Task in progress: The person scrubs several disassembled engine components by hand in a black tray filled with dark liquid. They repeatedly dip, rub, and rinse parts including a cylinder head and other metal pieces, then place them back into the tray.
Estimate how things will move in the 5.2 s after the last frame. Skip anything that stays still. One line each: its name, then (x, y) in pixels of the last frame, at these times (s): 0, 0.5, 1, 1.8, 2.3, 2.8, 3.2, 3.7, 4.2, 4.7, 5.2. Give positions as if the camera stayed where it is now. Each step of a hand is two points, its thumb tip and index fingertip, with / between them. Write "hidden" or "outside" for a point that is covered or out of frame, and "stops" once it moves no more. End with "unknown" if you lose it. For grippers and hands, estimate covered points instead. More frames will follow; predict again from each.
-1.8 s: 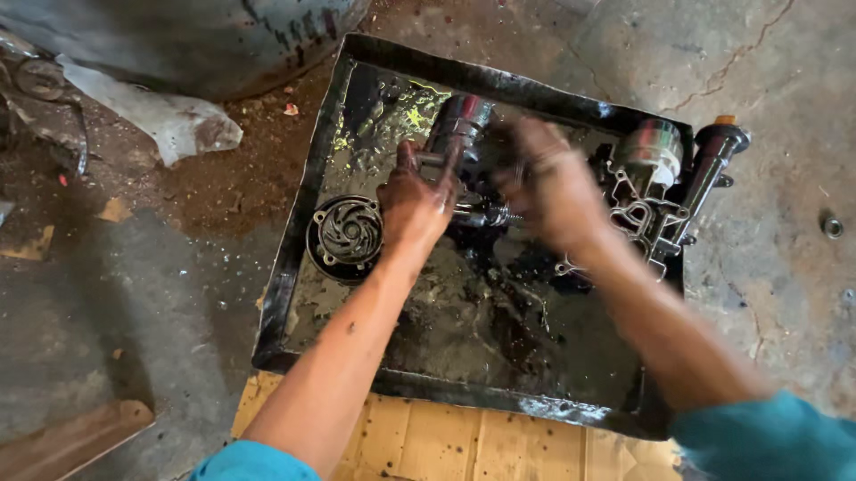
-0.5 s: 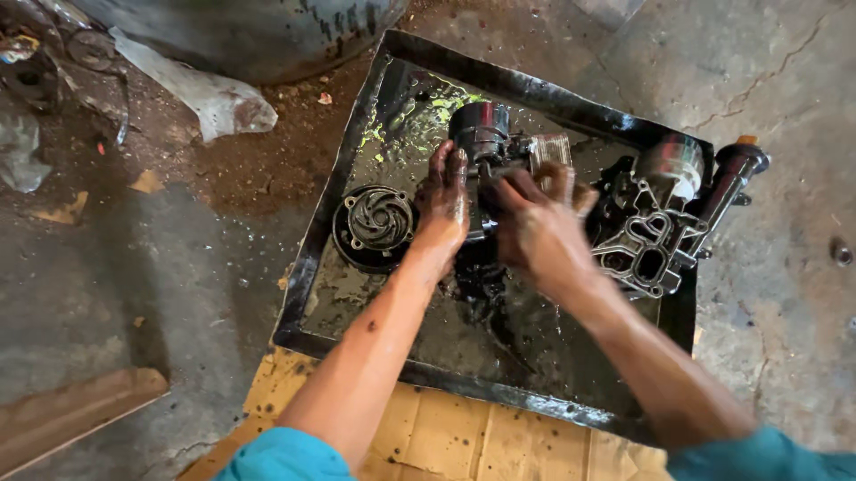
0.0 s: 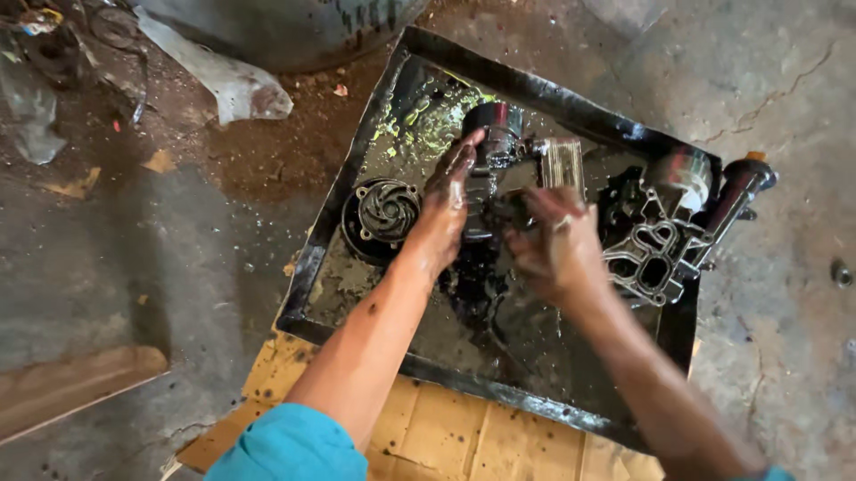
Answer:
black oil filter housing with finned cooler: (518, 180) (520, 170) (519, 184) (519, 177) (519, 172) (511, 157) (522, 156) (504, 173) (507, 177) (509, 172) (509, 162)
small dark scrubbing rag: (512, 211) (493, 206) (493, 169) (496, 193) (555, 210) (548, 116) (606, 129) (463, 135) (479, 126) (472, 126) (471, 98)
left hand: (472, 148)/(484, 131) (463, 149)/(487, 136) (459, 152)/(484, 138) (467, 155)/(483, 140) (474, 197)/(456, 159) (491, 219)/(451, 188) (507, 189)/(469, 123) (500, 197)/(445, 155) (510, 199)/(451, 154) (501, 193)/(438, 157) (496, 194)/(437, 156)
right hand: (513, 240)/(515, 200) (506, 232)/(489, 192) (485, 204)/(485, 163) (490, 220)/(496, 182) (569, 227)/(551, 206) (565, 181)/(547, 125) (612, 150)/(597, 116) (471, 151)/(452, 131) (491, 144)/(471, 125) (485, 137)/(471, 120) (473, 101)/(471, 93)

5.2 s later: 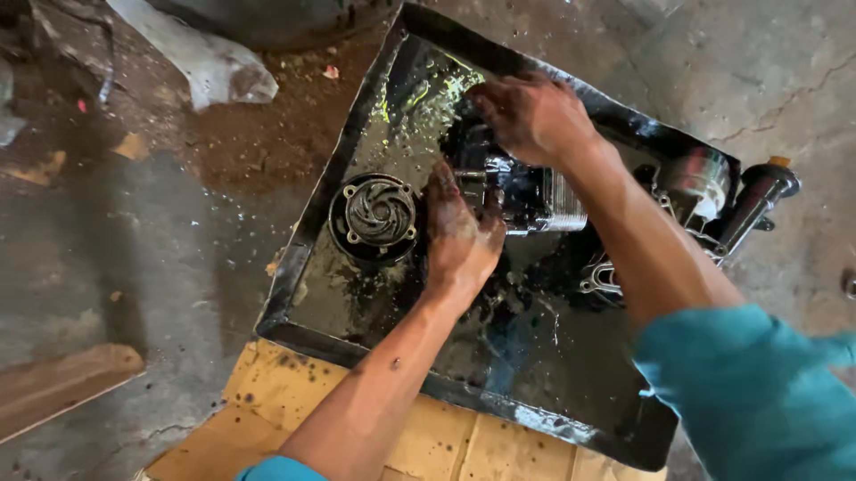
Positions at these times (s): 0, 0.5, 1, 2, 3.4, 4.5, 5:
black oil filter housing with finned cooler: (515, 179) (500, 181) (506, 181) (496, 167) (499, 166) (502, 186) (505, 170)
small dark scrubbing rag: (479, 107) (511, 135) hidden hidden (550, 241) (543, 186) (553, 181)
left hand: (499, 212)/(437, 167) (500, 208)/(441, 163) (496, 220)/(447, 169) (480, 185)/(423, 163) (468, 183)/(452, 148) (475, 193)/(462, 135) (473, 176)/(457, 128)
right hand: (482, 111)/(479, 101) (502, 144)/(491, 109) (515, 170)/(510, 106) (563, 204)/(542, 158) (550, 263)/(541, 242) (554, 222)/(551, 167) (569, 219)/(565, 173)

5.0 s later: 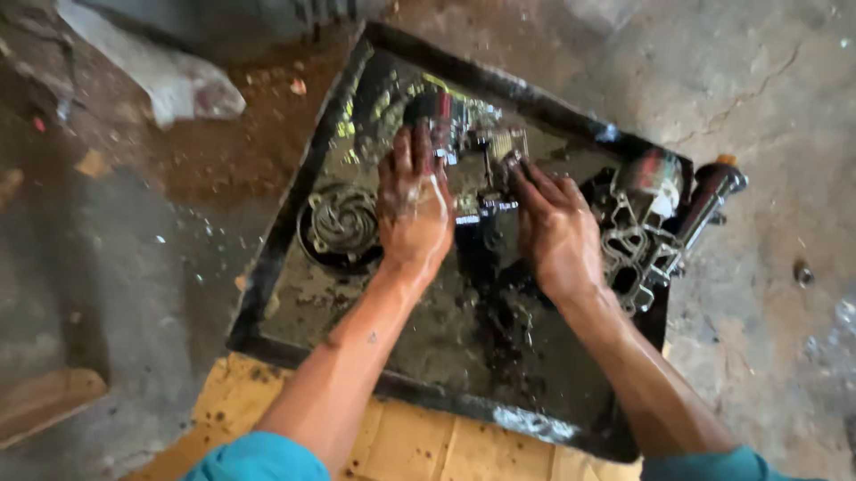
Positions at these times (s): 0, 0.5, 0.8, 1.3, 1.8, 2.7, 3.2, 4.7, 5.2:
black oil filter housing with finned cooler: (464, 160) (461, 157) (457, 156) (461, 154) (457, 149) (494, 188) (483, 184) (488, 206) (492, 189)
small dark scrubbing rag: (508, 167) (525, 192) (527, 212) (469, 202) (463, 197) (484, 148) (466, 138) (452, 166) (474, 135)
left hand: (435, 168)/(415, 122) (418, 145)/(393, 129) (413, 148)/(392, 129) (417, 147)/(394, 129) (415, 146)/(383, 127) (482, 194)/(465, 132) (485, 207)/(460, 144) (483, 189)/(461, 153) (489, 216)/(453, 148)
right hand: (526, 202)/(518, 159) (519, 232)/(516, 188) (520, 233)/(523, 192) (477, 228)/(482, 182) (479, 244)/(463, 196) (514, 198)/(485, 151) (472, 176)/(441, 138) (458, 167)/(434, 141) (490, 178)/(477, 134)

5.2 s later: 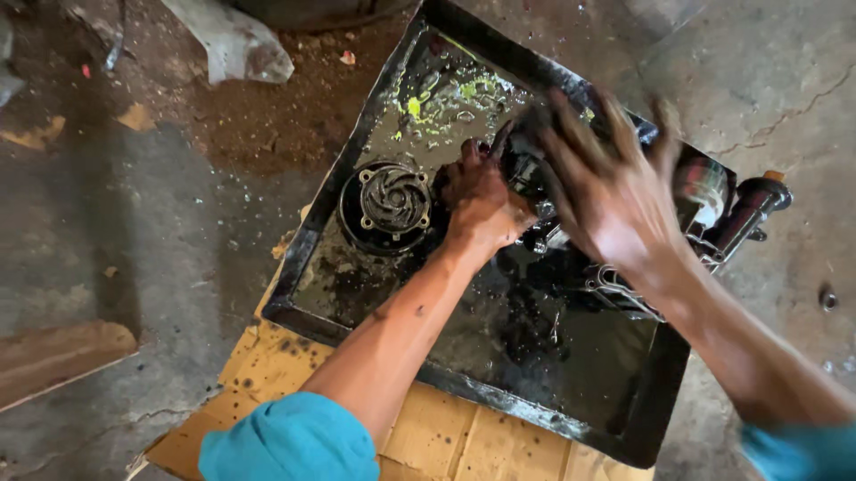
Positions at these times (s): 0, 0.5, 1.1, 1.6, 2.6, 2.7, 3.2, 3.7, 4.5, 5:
black oil filter housing with finned cooler: (535, 190) (550, 190) (522, 163) (541, 174) (533, 183) (526, 173) (522, 191) (528, 201) (519, 177) (505, 184)
small dark scrubbing rag: (538, 134) (605, 137) (557, 89) (584, 137) (577, 122) (532, 120) (551, 151) (546, 168) (562, 128) (547, 149)
left hand: (529, 217)/(498, 145) (536, 216)/(506, 137) (489, 153)/(490, 134) (518, 197)/(483, 133) (501, 104)/(518, 105) (534, 140)/(524, 111) (543, 218)/(499, 135) (536, 223)/(531, 150) (473, 132)/(502, 129) (459, 126)/(477, 118)
right hand: (548, 180)/(542, 134) (594, 161)/(587, 124) (560, 124)/(566, 92) (586, 137)/(587, 140) (587, 152)/(589, 114) (536, 151)/(547, 100) (553, 185)/(540, 132) (561, 202)/(559, 158) (560, 182)/(542, 145) (563, 169)/(566, 127)

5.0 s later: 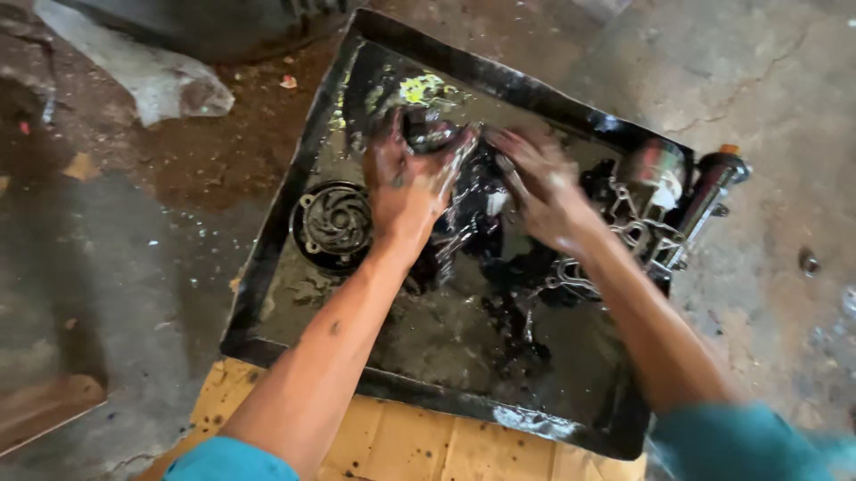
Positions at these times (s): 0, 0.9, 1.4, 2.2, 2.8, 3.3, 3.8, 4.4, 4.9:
black oil filter housing with finned cooler: (455, 190) (437, 167) (447, 162) (494, 203) (511, 201) (492, 202) (451, 185) (459, 180) (467, 173)
small dark scrubbing rag: (495, 150) (507, 160) (518, 190) (533, 159) (546, 195) (533, 186) (523, 201) (479, 261) (463, 240)
left hand: (399, 137)/(419, 127) (381, 131)/(388, 104) (452, 144)/(424, 84) (508, 203)/(473, 132) (497, 193)/(545, 108) (509, 169)/(452, 82) (451, 120)/(372, 67) (441, 123)/(408, 81) (448, 122)/(413, 76)
right hand: (512, 168)/(511, 125) (501, 199)/(509, 150) (507, 212)/(511, 183) (530, 180)/(527, 161) (545, 241)/(536, 194) (535, 232)/(527, 181) (536, 220)/(541, 182) (495, 269)/(482, 243) (461, 290)/(435, 236)

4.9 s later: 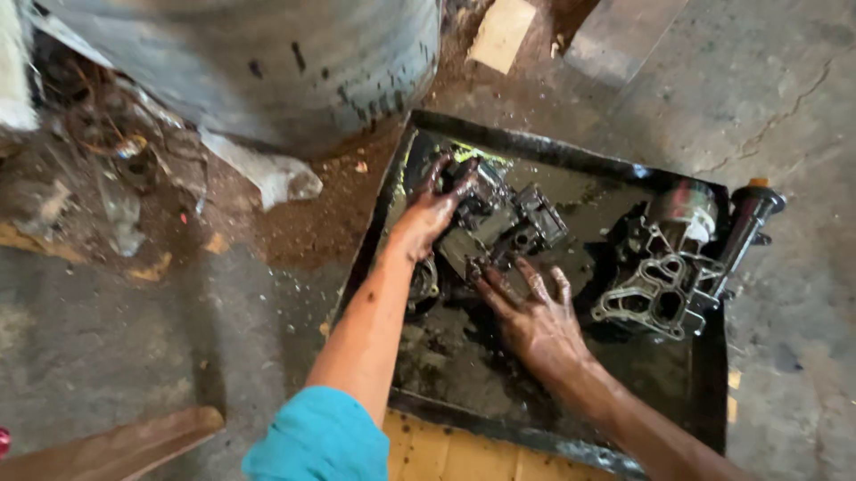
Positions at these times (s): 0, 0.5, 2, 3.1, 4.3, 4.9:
black oil filter housing with finned cooler: (495, 223) (494, 219) (474, 202) (465, 206) stops
small dark scrubbing rag: (495, 275) (483, 270) (491, 170) (464, 163) (471, 183) (475, 198)
left hand: (472, 185)/(446, 158) (474, 177)/(449, 152) (452, 187)/(407, 166) (434, 179)/(419, 168) (426, 201)/(429, 166) (430, 195)/(438, 161)
right hand: (499, 319)/(471, 273) (491, 297)/(461, 265) (485, 207)/(475, 166) (485, 186)/(451, 153) (488, 221)/(467, 193) (499, 240)/(467, 195)

